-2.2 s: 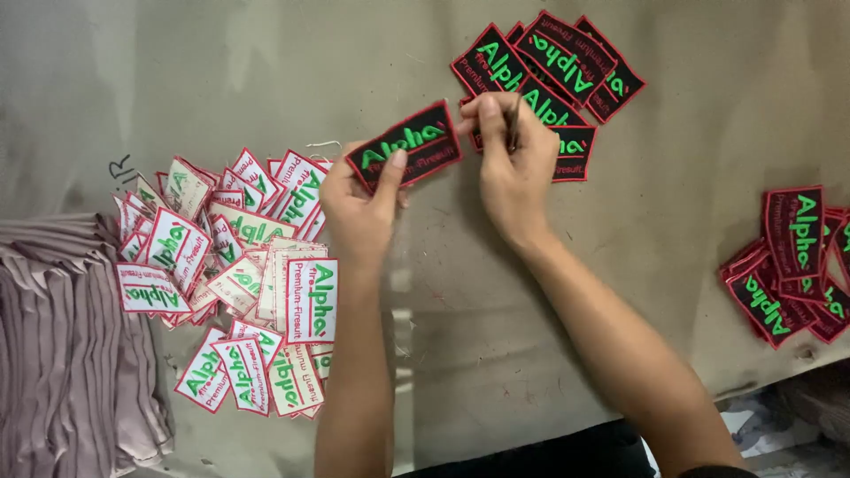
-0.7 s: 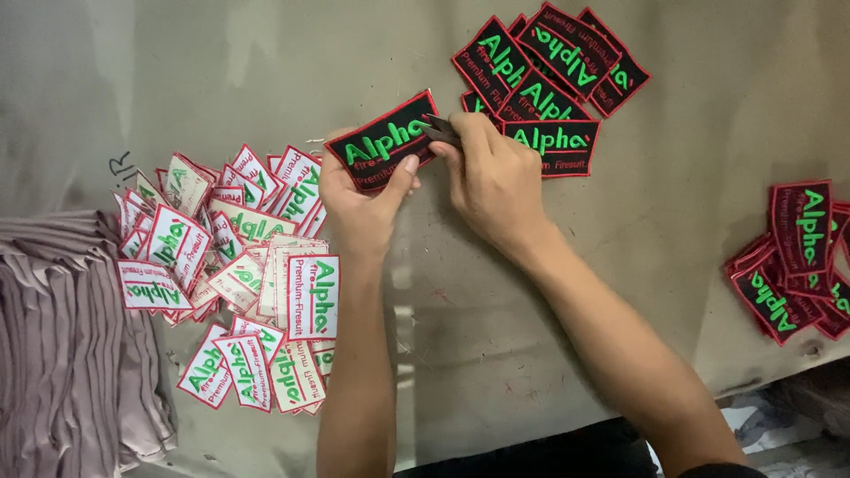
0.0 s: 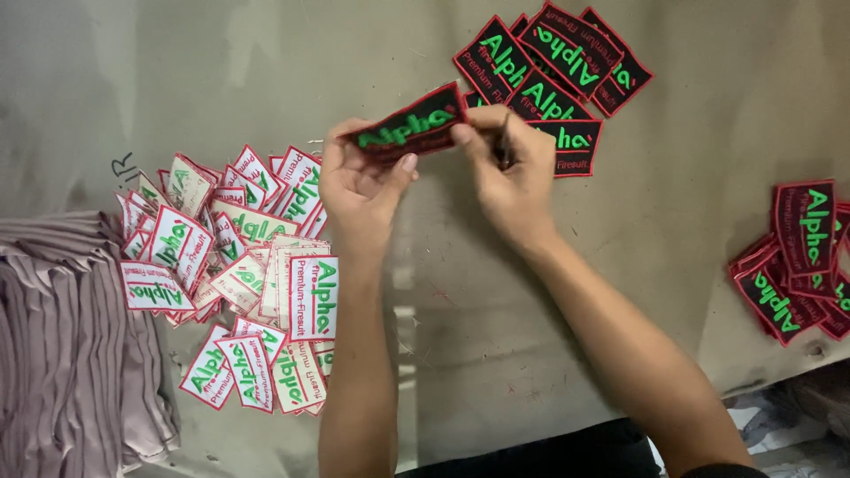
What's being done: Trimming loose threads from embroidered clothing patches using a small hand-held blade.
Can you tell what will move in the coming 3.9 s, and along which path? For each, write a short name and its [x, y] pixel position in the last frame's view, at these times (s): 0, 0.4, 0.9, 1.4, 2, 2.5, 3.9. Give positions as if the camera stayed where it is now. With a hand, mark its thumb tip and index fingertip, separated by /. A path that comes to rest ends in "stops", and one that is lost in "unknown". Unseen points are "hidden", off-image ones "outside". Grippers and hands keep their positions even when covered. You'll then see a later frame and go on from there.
black Alpha patch with red border: [405, 126] [415, 107] [389, 115] [389, 115] [383, 115] [389, 112] [401, 111]
small metal thread snips: [505, 141] [518, 132] [430, 150] [431, 149] [421, 154] [432, 147] [418, 157]
left hand: [413, 157]/[371, 126] [338, 141]/[336, 108] [373, 140]/[371, 134] [374, 140]/[366, 130] [385, 141]/[369, 129] [371, 141]/[377, 135] [391, 142]/[397, 137]
right hand: [452, 126]/[450, 131] [470, 110]/[464, 120] [427, 159]/[442, 148] [424, 163]/[437, 144] [413, 166]/[429, 155] [430, 159]/[436, 156] [414, 170]/[426, 157]

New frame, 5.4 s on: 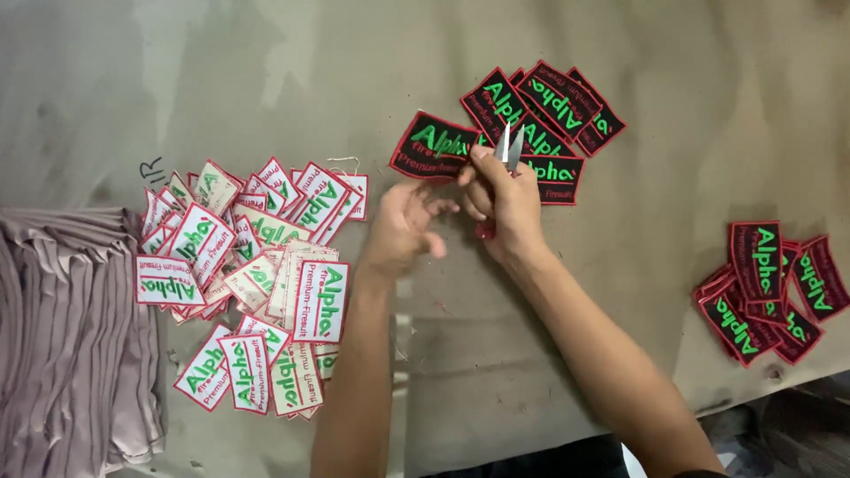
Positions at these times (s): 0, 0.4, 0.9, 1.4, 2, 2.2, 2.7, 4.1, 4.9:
black Alpha patch with red border: [437, 147] [387, 131] [388, 131] [404, 139] [401, 137] [383, 133] [383, 132] [401, 137] [397, 134]
small metal thread snips: [507, 157] [498, 157] [449, 167] [450, 163] [460, 155] [451, 172] [433, 177] [471, 150] [435, 176]
left hand: [453, 260]/[452, 162] [405, 160]/[417, 171] [408, 160]/[418, 166] [416, 170]/[425, 178] [415, 170]/[424, 175] [399, 163]/[412, 172] [400, 160]/[412, 173] [409, 170]/[420, 176] [408, 168]/[410, 167]
right hand: [474, 148]/[459, 180] [468, 152]/[476, 144] [444, 175]/[455, 149] [444, 174]/[454, 151] [459, 164]/[460, 147] [446, 180]/[454, 159] [439, 187]/[440, 176] [466, 161]/[475, 139] [438, 183]/[443, 173]

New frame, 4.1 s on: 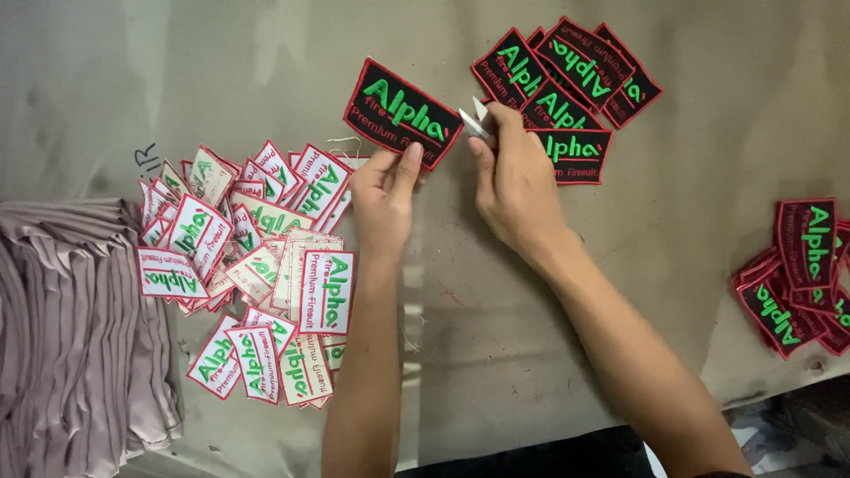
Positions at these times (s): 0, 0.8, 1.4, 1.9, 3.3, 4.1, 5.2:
black Alpha patch with red border: [404, 114] [399, 111] [391, 110] [398, 115] [393, 114] [404, 122] [389, 135]
small metal thread snips: [481, 127] [441, 157] [458, 148] [453, 145] [457, 146] [456, 144] [445, 150]
left hand: [413, 151]/[426, 157] [413, 149]/[416, 147] [407, 140]/[408, 132] [425, 146]/[413, 134] [418, 145]/[407, 132] [434, 150]/[418, 135] [421, 149]/[401, 142]
right hand: [476, 141]/[485, 115] [445, 166]/[451, 154] [451, 158]/[460, 136] [452, 157]/[459, 133] [452, 155]/[463, 134] [448, 155]/[463, 139] [444, 160]/[455, 153]

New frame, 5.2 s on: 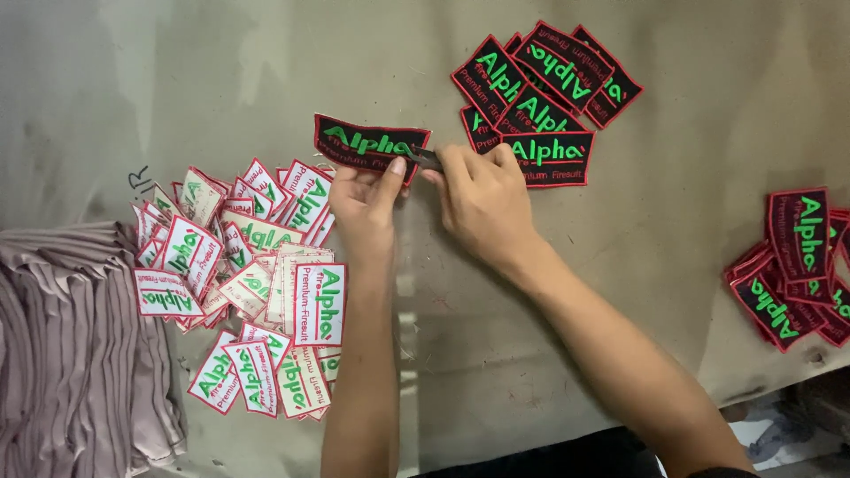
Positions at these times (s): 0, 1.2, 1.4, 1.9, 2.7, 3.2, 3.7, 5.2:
black Alpha patch with red border: [372, 147] [397, 145] [397, 146] [398, 145] [422, 153] [414, 143] [410, 145] [407, 157]
small metal thread snips: [428, 159] [479, 147] [478, 158] [478, 156] [507, 141] [462, 160] [444, 167] [427, 170]
left hand: [404, 160]/[385, 153] [429, 168]/[413, 154] [449, 180]/[411, 152] [440, 176]/[417, 163] [391, 156]/[391, 163] [388, 155]/[380, 168] [389, 162]/[379, 173] [403, 167]/[379, 177]
right hand: [427, 169]/[438, 161] [453, 145]/[449, 146] [450, 146]/[442, 156] [454, 146]/[447, 161] [489, 126]/[472, 149] [456, 169]/[467, 142] [432, 178]/[445, 157] [428, 178]/[432, 173]

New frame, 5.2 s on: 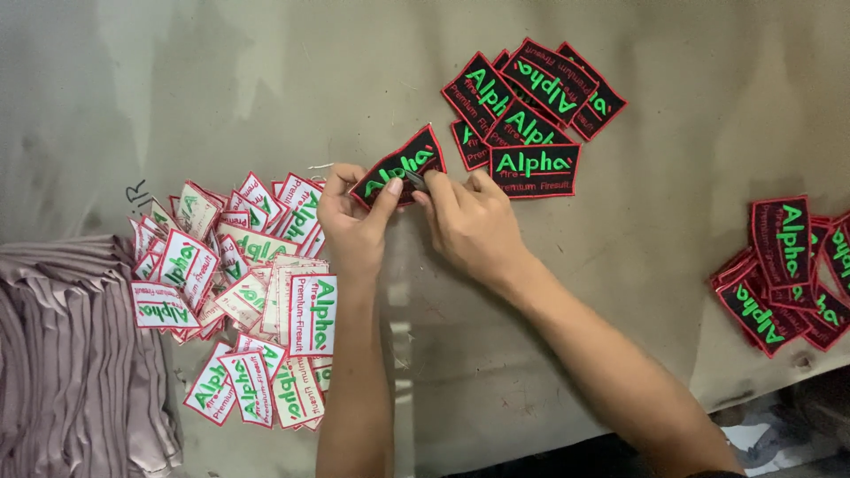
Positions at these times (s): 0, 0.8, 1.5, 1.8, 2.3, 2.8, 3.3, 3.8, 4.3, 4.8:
black Alpha patch with red border: [398, 170] [396, 171] [396, 168] [395, 171] [394, 171] [396, 171] [398, 171] [395, 172] [383, 181] [384, 183]

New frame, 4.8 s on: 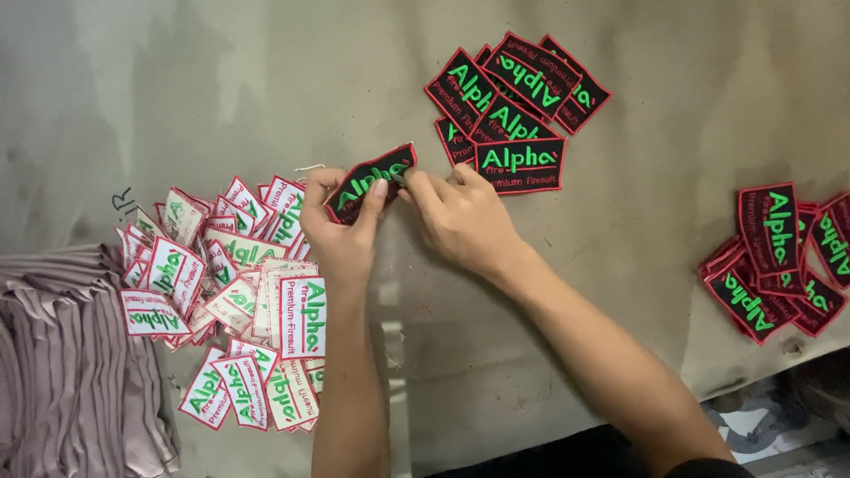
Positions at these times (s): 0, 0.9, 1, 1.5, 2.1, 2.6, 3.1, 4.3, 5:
black Alpha patch with red border: [372, 183] [373, 177] [377, 179] [366, 172] [408, 159] [337, 186] stops
small metal thread snips: [402, 185] [407, 189] [407, 187] [405, 185] [465, 148] [587, 212] [575, 216] [429, 145] [355, 147]
black Alpha patch with red border: [769, 227] [769, 227] [769, 227] [769, 227] [769, 227] [769, 227] [541, 200] [295, 182] [201, 165]
left hand: [380, 178]/[355, 190] [378, 174]/[362, 181] [381, 176]/[363, 182] [371, 172]/[351, 170] [370, 196]/[359, 165] [270, 219]/[272, 210] [260, 228]/[263, 221] [308, 169]/[339, 167] [302, 166]/[322, 152]
right hand: [407, 188]/[410, 190] [402, 197]/[407, 190] [403, 198]/[409, 184] [403, 196]/[406, 188] [430, 149]/[441, 151] [568, 214]/[593, 212] [544, 218]/[573, 214] [397, 149]/[391, 148] [354, 157]/[355, 128]

